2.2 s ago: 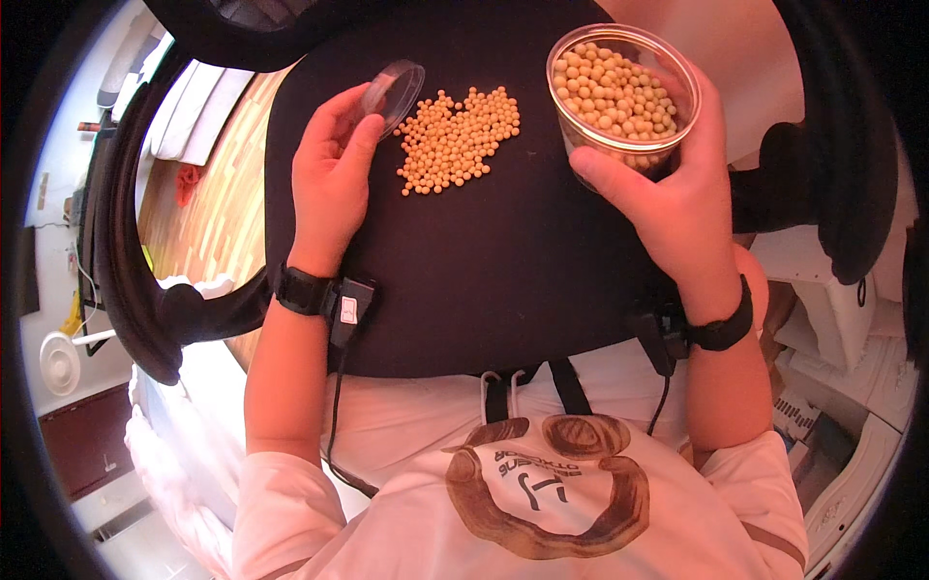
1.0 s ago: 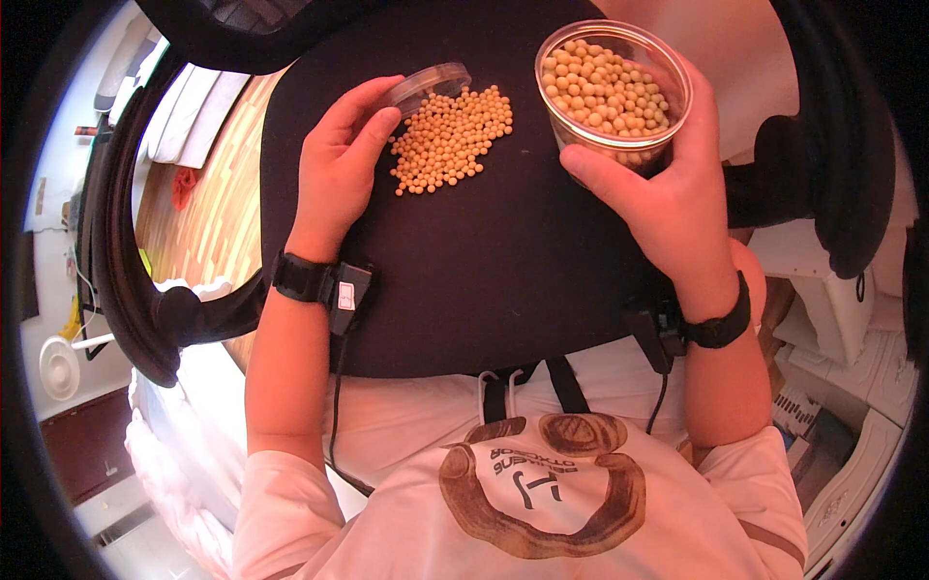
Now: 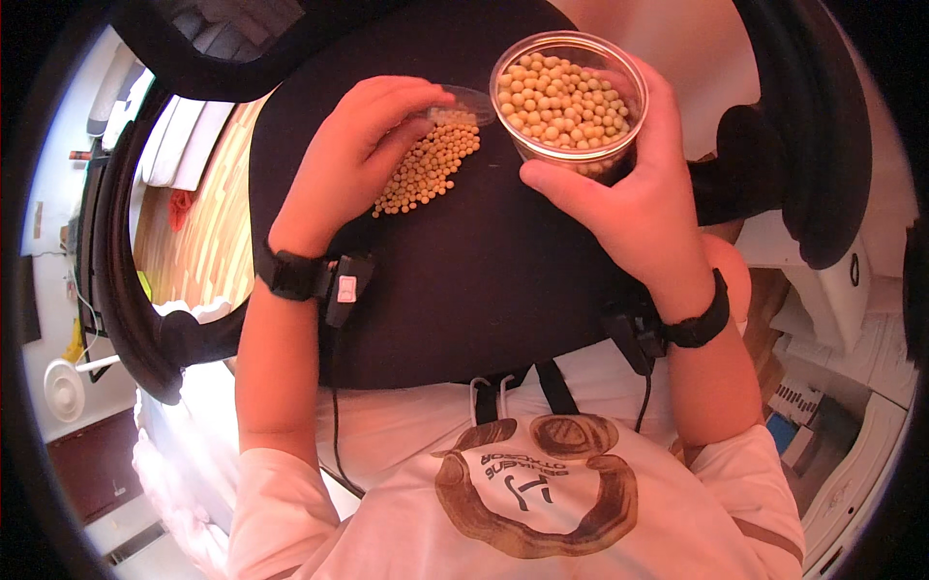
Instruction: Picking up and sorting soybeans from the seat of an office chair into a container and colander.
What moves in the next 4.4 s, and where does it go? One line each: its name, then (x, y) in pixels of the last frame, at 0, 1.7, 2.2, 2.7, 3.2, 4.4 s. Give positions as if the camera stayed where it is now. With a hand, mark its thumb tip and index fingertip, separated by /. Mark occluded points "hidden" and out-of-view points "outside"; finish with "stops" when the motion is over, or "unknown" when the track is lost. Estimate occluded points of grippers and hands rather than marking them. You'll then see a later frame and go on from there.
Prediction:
clear plastic jar: (569, 107) (565, 117) (565, 112) (550, 120) (470, 178) (481, 181)
round clear plastic lid: (453, 107) (303, 177) stops
handful of soybeans: (427, 162) (459, 147) (457, 131) (414, 150) (336, 116) hidden
left hand: (422, 125)/(441, 96) (476, 166)/(458, 118) (471, 152)/(449, 149) (442, 132)/(424, 146) (286, 29)/(327, 91) (445, 106)/(462, 109)
right hand: (536, 167)/(607, 54) (531, 179)/(595, 60) (530, 175)/(592, 55) (518, 193)/(580, 65) (463, 250)/(506, 105) (458, 253)/(509, 107)

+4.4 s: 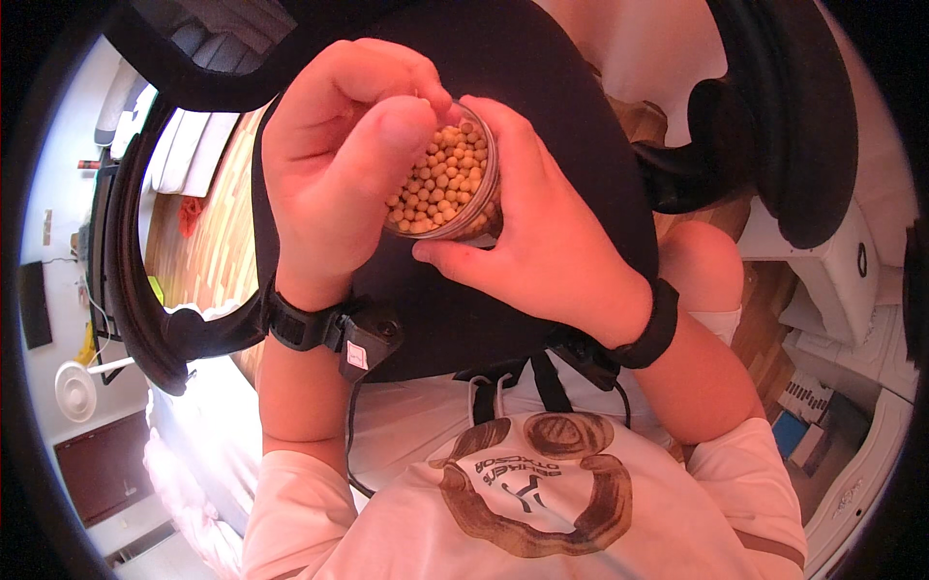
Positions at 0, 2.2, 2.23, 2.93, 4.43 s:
clear plastic jar: (449, 178) (561, 102) (558, 103) (562, 95) (535, 103)
left hand: (380, 113)/(410, 113) (477, 120)/(466, 108) (474, 121)/(463, 109) (464, 104)/(452, 102) (415, 126)/(398, 108)
right hand: (432, 248)/(471, 106) (520, 147)/(584, 47) (519, 147)/(584, 48) (529, 140)/(590, 44) (503, 161)/(565, 52)

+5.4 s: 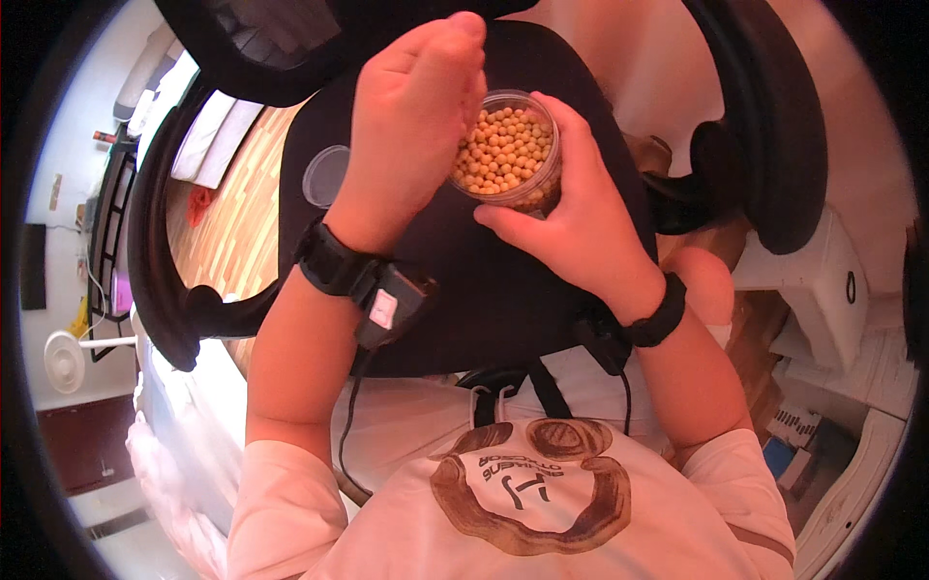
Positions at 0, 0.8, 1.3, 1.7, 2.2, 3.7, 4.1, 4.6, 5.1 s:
clear plastic jar: (509, 154) (501, 147) (507, 148) (545, 140) (510, 157) (498, 156) (491, 156) stops
small handful of soybeans: hidden hidden (404, 174) (404, 174) (408, 165) (405, 78) (450, 63) (479, 125) hidden
left hand: (457, 24)/(462, 88) (455, 29)/(484, 45) (268, 118)/(326, 85) (415, 220)/(362, 173) (437, 169)/(389, 122) (390, 18)/(388, 84) outside/(445, 58) (451, 26)/(453, 77) (474, 69)/(489, 86)
right hand: (487, 215)/(535, 102) (488, 208)/(540, 99) (498, 212)/(549, 104) (517, 199)/(578, 88) (488, 214)/(550, 106) (486, 220)/(538, 108) (483, 224)/(535, 108) unknown

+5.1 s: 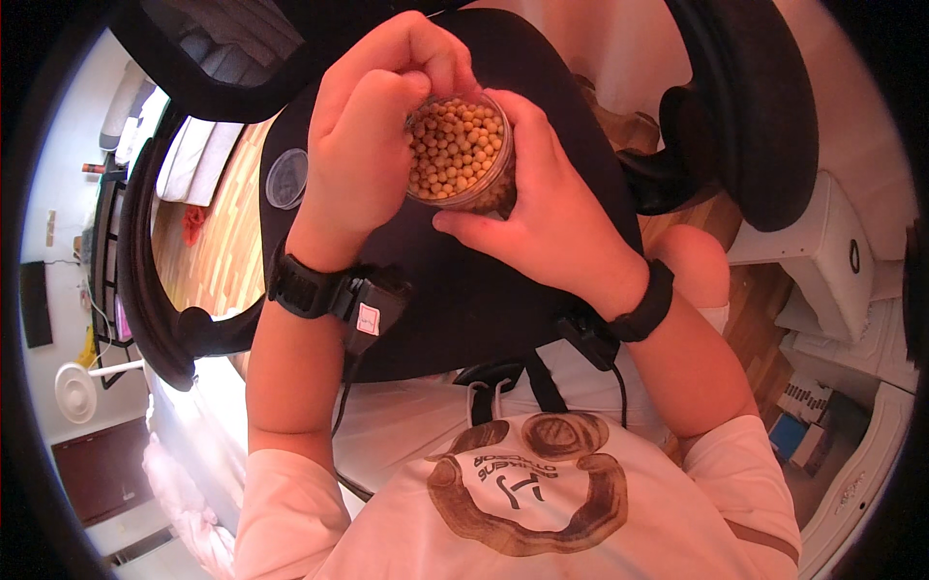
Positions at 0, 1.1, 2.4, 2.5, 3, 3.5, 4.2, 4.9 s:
orange plastic colander: hidden hidden (678, 353) (699, 335) (736, 317) (710, 342) (707, 351) (705, 379)
small black pieces: hidden hidden (659, 357) (680, 334) (703, 309) (702, 341) (678, 351) (691, 385)
single soybean: hidden hidden hidden hidden (352, 246) (352, 246) (352, 246) (336, 225)
left hand: (410, 66)/(432, 81) (373, 191)/(339, 184) (331, 204)/(323, 194) (329, 204)/(321, 195) (318, 167)/(315, 167) (408, 105)/(407, 93) (421, 92)/(409, 90) (342, 233)/(331, 223)
right hand: (450, 224)/(490, 98) (466, 218)/(525, 83) (691, 369)/(695, 366) (710, 364)/(715, 358) (739, 353)/(736, 340) (720, 379)/(733, 366) (713, 381)/(713, 377) (710, 404)/(730, 388)

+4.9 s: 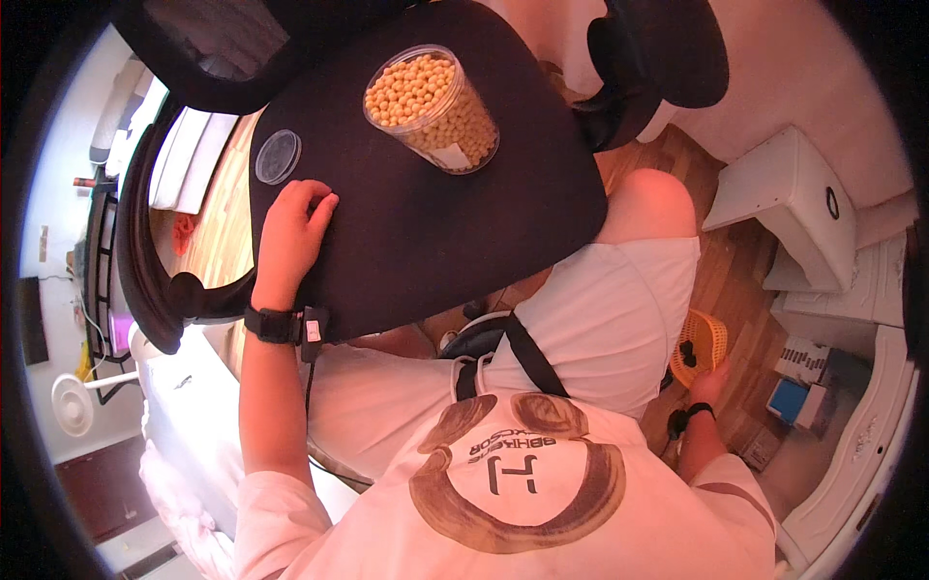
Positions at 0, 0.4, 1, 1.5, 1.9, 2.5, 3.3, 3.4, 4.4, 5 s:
clear plastic jar: (433, 110) (433, 110) (440, 107) (438, 119) (429, 127) (424, 108) (413, 40) (411, 42) hidden hidden
orange plastic colander: (700, 347) (721, 337) (859, 234) outside (462, 30) (444, 92) (440, 107) (439, 109) hidden outside
black office chair: (421, 196) (421, 196) (421, 196) (421, 196) (421, 196) (421, 196) (421, 196) (421, 196) (452, 162) (436, 90)
single soybean: (328, 194) (382, 87) hidden hidden hidden hidden hidden hidden hidden hidden
left hand: (334, 200)/(324, 193) (373, 110)/(361, 85) (483, 156)/(423, 99) (477, 178)/(415, 117) (460, 173)/(409, 129) (417, 84)/(422, 107) (405, 53)/(375, 7) (403, 53)/(373, 7) (358, 248)/(288, 241) (421, 304)/(410, 294)
right hand: (708, 370)/(726, 353) (723, 374)/(746, 357) (831, 293)/(841, 266) outside (519, 67)/(503, 43) (492, 94)/(475, 74) (499, 75)/(481, 119) (499, 75)/(481, 119) (508, 199)/(490, 130) (500, 94)/(474, 54)

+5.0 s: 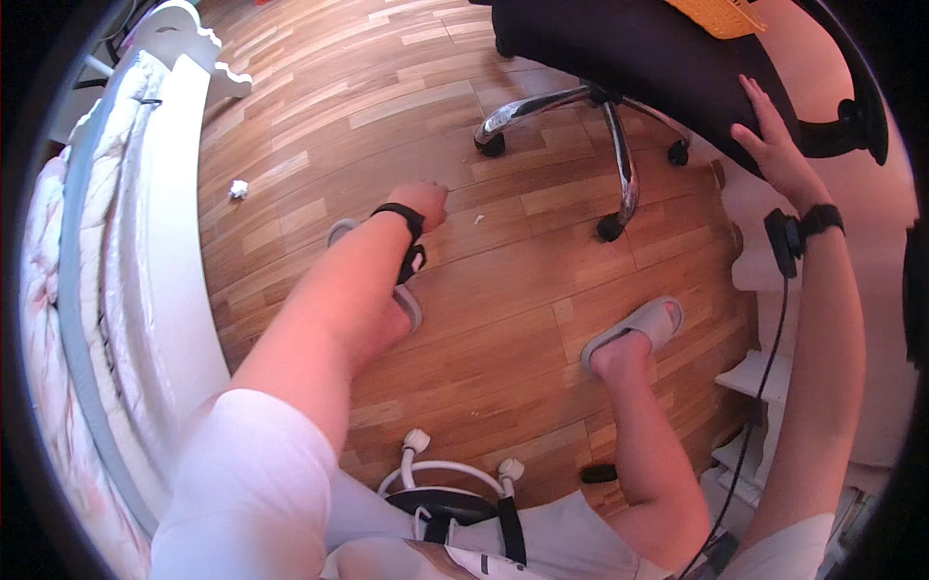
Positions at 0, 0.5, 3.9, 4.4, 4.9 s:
black office chair: (653, 65) (610, 28) hidden hidden hidden
left hand: (438, 221)/(434, 203) (461, 184)/(465, 176) (552, 358)/(575, 377) (333, 388)/(349, 375) (441, 403)/(429, 394)
right hand: (733, 122)/(741, 78) (710, 69)/(712, 31) (590, 311)/(551, 299) (661, 493)/(653, 485) (604, 498)/(593, 497)

